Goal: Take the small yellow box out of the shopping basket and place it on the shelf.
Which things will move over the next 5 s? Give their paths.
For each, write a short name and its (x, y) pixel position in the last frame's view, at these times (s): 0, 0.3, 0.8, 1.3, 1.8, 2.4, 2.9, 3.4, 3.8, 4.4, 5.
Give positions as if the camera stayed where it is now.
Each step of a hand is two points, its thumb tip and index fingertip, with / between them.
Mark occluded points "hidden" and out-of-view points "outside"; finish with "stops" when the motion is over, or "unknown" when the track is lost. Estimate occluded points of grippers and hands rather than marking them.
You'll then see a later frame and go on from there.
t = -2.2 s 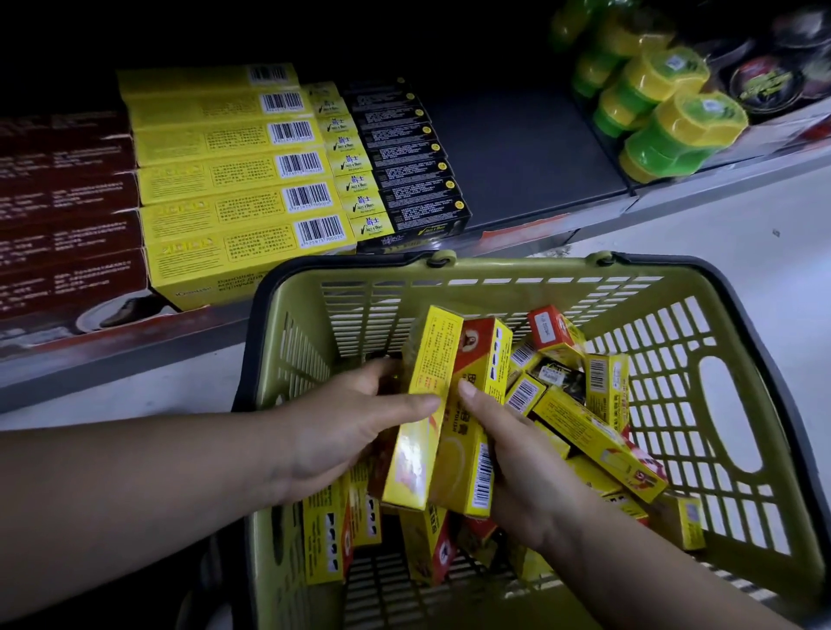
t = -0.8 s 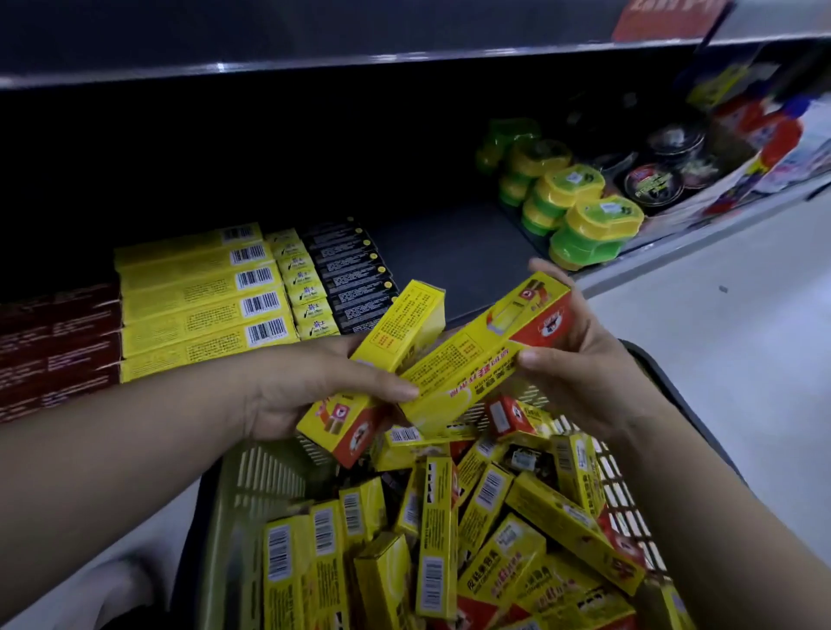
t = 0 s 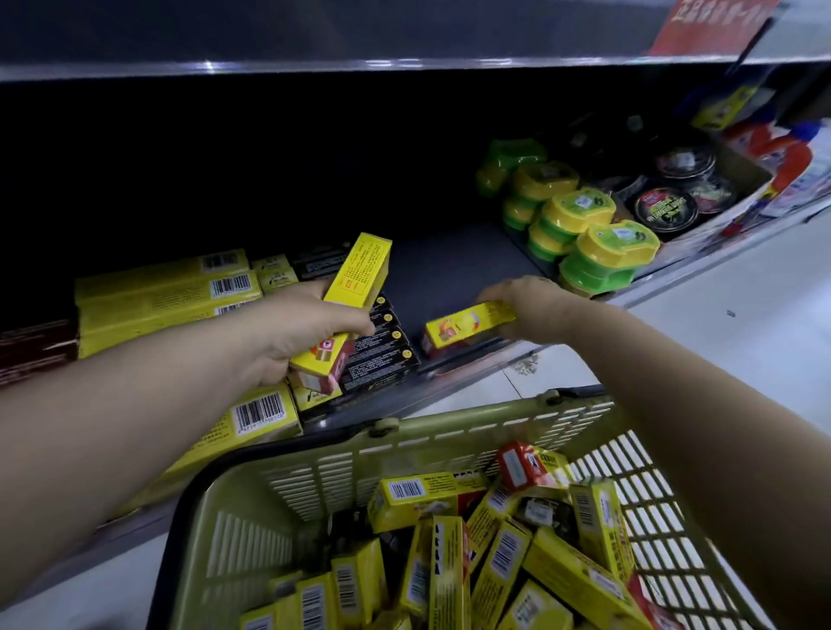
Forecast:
small yellow shoe polish box: (467, 326) (448, 338) (461, 345) stops
small yellow shoe polish box: (344, 309) (361, 327) (400, 308) (462, 288) (445, 307) (446, 314) stops
small yellow shoe polish box: (535, 469) (535, 469) (535, 469) (535, 469) (535, 469) (535, 469) (525, 469) outside (391, 613) (367, 619) (365, 617)
small yellow shoe polish box: (448, 578) (448, 578) (448, 578) (448, 578) (448, 578) (448, 578) (448, 578) (448, 578) (448, 577) (476, 591) (480, 618)
left hand: (378, 330)/(367, 314) (385, 345)/(365, 319) (409, 324)/(394, 299) (393, 365)/(390, 314) (384, 376)/(393, 338) (398, 386)/(413, 345) (405, 523)/(430, 512) (420, 593)/(437, 613) outside/(401, 608) (412, 592)/outside outside/(430, 589)
right hand: (490, 332)/(473, 307) (472, 334)/(447, 312) (415, 328)/(384, 253) (477, 292)/(471, 260) (457, 305)/(445, 283) (452, 326)/(451, 277) (503, 503)/(533, 451) outside/(403, 606) outside/(452, 562) outside/(435, 595) (494, 547)/(428, 606)

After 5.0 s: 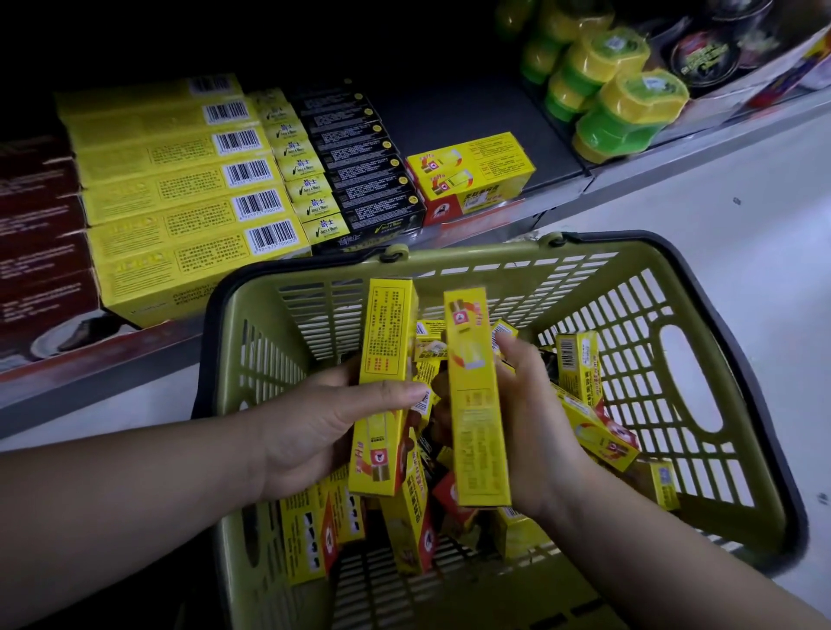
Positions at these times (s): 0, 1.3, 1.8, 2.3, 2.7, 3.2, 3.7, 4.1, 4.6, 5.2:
small yellow shoe polish box: (383, 386) (344, 144) (408, 122) (445, 99) (433, 114) (438, 110) stops
small yellow shoe polish box: (476, 396) (444, 140) (447, 137) stops
small yellow shoe polish box: (595, 430) (595, 430) (595, 430) (595, 430) (595, 430) (595, 430) (517, 394) (447, 382) (429, 375) (415, 343)
small yellow shoe polish box: (482, 397) (482, 397) (482, 397) (482, 397) (482, 397) (482, 397) (482, 397) (482, 397) (493, 397) (458, 389)
left hand: (423, 404)/(435, 381) (367, 157)/(334, 134) (416, 158)/(396, 112) (398, 216)/(396, 168) (403, 210)/(400, 177) (460, 360)/(479, 348) (448, 406)/(460, 374) (447, 394)/(455, 368) (426, 386)/(436, 366) (451, 394)/(452, 379)
right hand: (494, 338)/(437, 373) (447, 137)/(432, 124) (431, 133)/(400, 60) (465, 101)/(451, 61) (449, 129)/(412, 89) (534, 363)/(521, 336) (497, 345)/(503, 314) (511, 307)/(478, 328) (522, 397)/(502, 365) (504, 358)/(515, 339)

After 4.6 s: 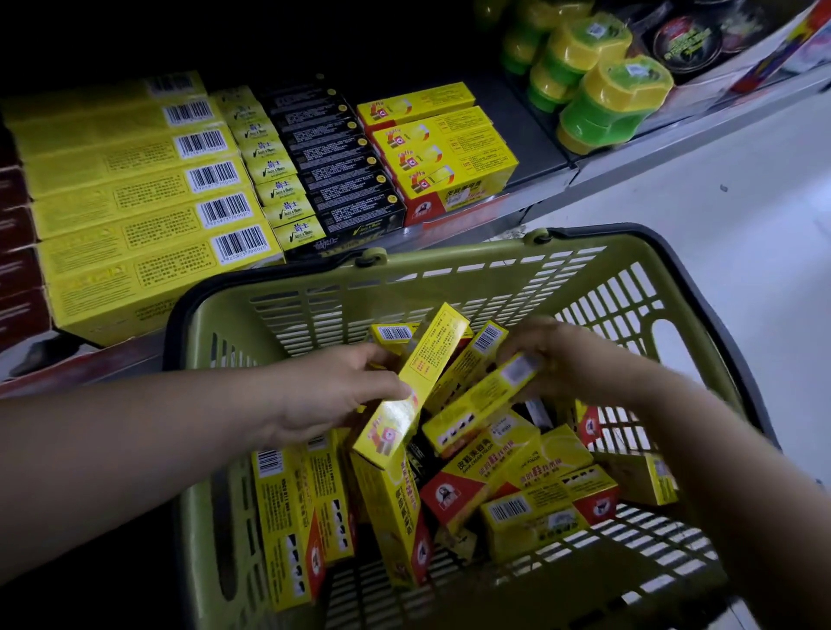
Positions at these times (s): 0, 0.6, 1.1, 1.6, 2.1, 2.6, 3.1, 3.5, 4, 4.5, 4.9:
small yellow shoe polish box: (412, 386) (394, 354) (399, 335) (316, 137) (245, 132) (261, 87) (268, 78) (310, 81) (387, 69) stops
small yellow shoe polish box: (482, 403) (443, 399) (454, 368) (480, 267) (397, 67) (415, 64) (394, 98) (399, 94) (405, 89) stops
small yellow shoe polish box: (584, 418) (584, 418) (584, 418) (584, 418) (584, 418) (584, 418) (584, 418) (584, 418) (584, 418) (584, 418) (573, 382)
left hand: (411, 395)/(421, 373) (435, 406)/(438, 388) (446, 382)/(455, 324) (368, 166)/(371, 161) (299, 135)/(290, 135) (311, 101)/(283, 111) (298, 91)/(280, 80) (330, 115)/(296, 46) (345, 206)/(349, 173) (387, 189)/(408, 174) (451, 370)/(472, 361)
right hand: (513, 400)/(491, 368) (492, 362)/(501, 343) (464, 311)/(416, 316) (454, 291)/(446, 246) (402, 35)/(397, 55) (420, 37)/(475, 20) (394, 96)/(383, 84) (318, 114)/(296, 61) (392, 73)/(381, 41) (428, 113)/(412, 97) (559, 361)/(554, 323)

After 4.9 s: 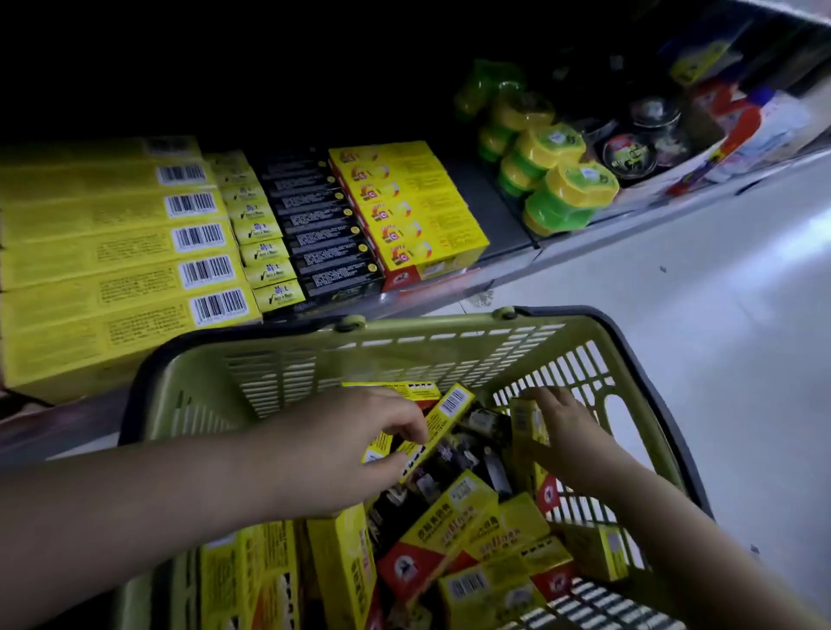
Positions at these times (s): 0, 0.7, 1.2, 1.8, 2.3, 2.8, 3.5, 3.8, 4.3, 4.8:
small yellow shoe polish box: (534, 452) (483, 417) (381, 434) (367, 418) (384, 429) (396, 388) (312, 219) (242, 193) (236, 174) (305, 216)
small yellow shoe polish box: (436, 535) (436, 535) (433, 539) (498, 438) (488, 427) (479, 408) (455, 257) (371, 113) (356, 141) (365, 133)
left hand: (420, 445)/(441, 435) (417, 468)/(425, 433) (408, 447)/(414, 443) (403, 411)/(415, 442) (414, 442)/(430, 425) (425, 412)/(437, 366) (351, 231)/(346, 223) (280, 189)/(277, 206) (265, 164)/(258, 185) (309, 169)/(308, 183)
right hand: (522, 429)/(517, 391) (508, 377)/(502, 334) (456, 543)/(437, 459) (546, 432)/(481, 462) (497, 442)/(440, 435) (496, 376)/(423, 387) (422, 262)/(426, 243) (395, 129)/(383, 86) (389, 154)/(369, 137) (309, 229)/(293, 172)

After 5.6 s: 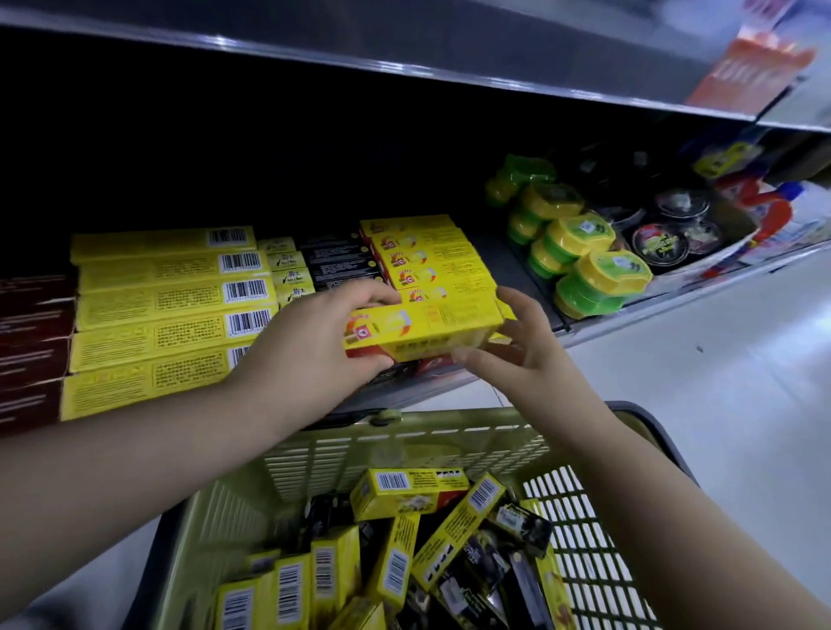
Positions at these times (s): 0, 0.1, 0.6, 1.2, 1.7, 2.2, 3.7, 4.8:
small yellow shoe polish box: (423, 327) (428, 333) (437, 340) (469, 322) (482, 325) stops
small yellow shoe polish box: (395, 557) (395, 557) (395, 557) (395, 557) (395, 557) (398, 552) (323, 593) (326, 594)
small yellow shoe polish box: (358, 616) (358, 616) (358, 616) (358, 616) (358, 616) (358, 616) (402, 607) (379, 580)
left hand: (401, 360)/(411, 296) (407, 364)/(414, 304) (417, 379)/(423, 311) (388, 417)/(401, 389) (397, 498)/(419, 479) (351, 597)/(375, 571) (385, 599)/(402, 571) (369, 563)/(372, 557)
right hand: (452, 356)/(488, 282) (456, 358)/(481, 280) (446, 354)/(441, 300) (478, 333)/(471, 292) (505, 394)/(487, 335) (378, 570)/(419, 536) (426, 503)/(369, 508) (396, 506)/(383, 481)

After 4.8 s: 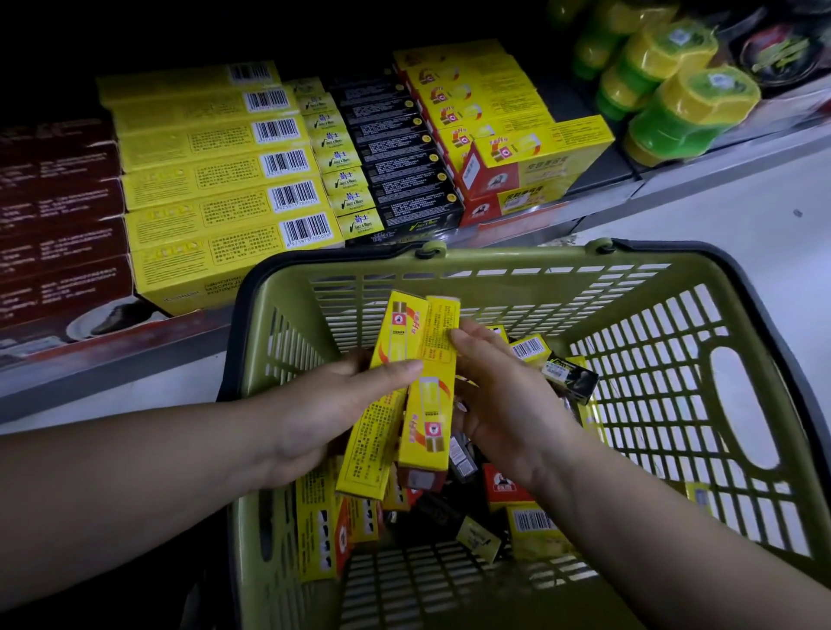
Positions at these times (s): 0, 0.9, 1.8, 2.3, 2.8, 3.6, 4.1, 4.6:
small yellow shoe polish box: (383, 395) (376, 414) (387, 401) (384, 399) (383, 404) (383, 394) (362, 201) (409, 134)
small yellow shoe polish box: (430, 392) (417, 420) (431, 398) (428, 395) (427, 403) (431, 395) (417, 219) (453, 156)
small yellow shoe polish box: (525, 349) (525, 349) (487, 389) (538, 320) (481, 419) (489, 395) (577, 75) (530, 112)
left hand: (420, 368)/(422, 369) (419, 414)/(426, 398) (429, 399)/(430, 361) (422, 393)/(427, 366) (435, 403)/(437, 362) (425, 388)/(445, 362) (408, 184)/(415, 202) (437, 131)/(446, 141)
right hand: (444, 335)/(430, 320) (416, 436)/(421, 440) (464, 377)/(448, 364) (534, 352)/(549, 304) (466, 415)/(471, 400) (495, 408)/(488, 290) outside (568, 70)/(558, 90)

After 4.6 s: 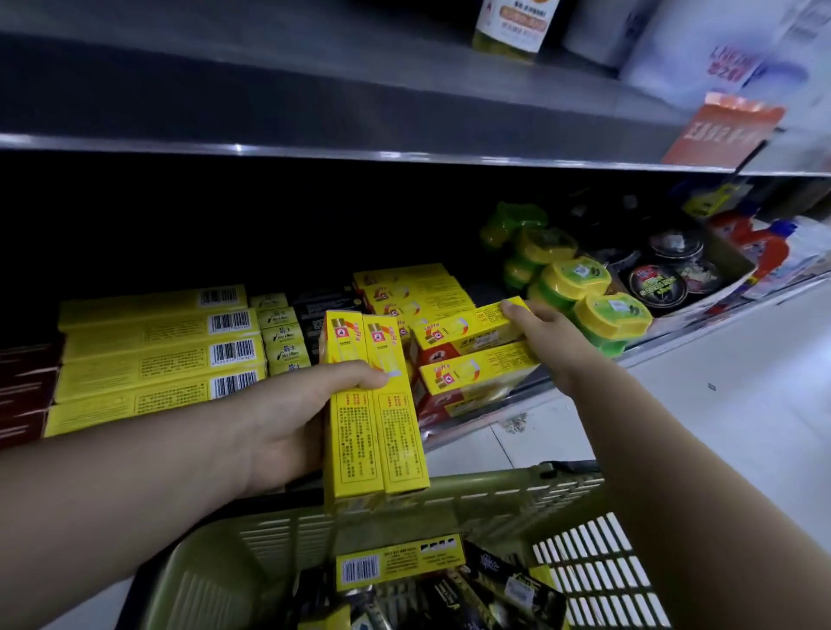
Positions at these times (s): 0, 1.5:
small yellow shoe polish box: (351, 409) (330, 359)
small yellow shoe polish box: (396, 404) (452, 269)
small yellow shoe polish box: (470, 330) (459, 347)
left hand: (382, 380)/(388, 397) (363, 317)/(362, 336)
right hand: (498, 303)/(492, 313) (467, 287)/(462, 237)

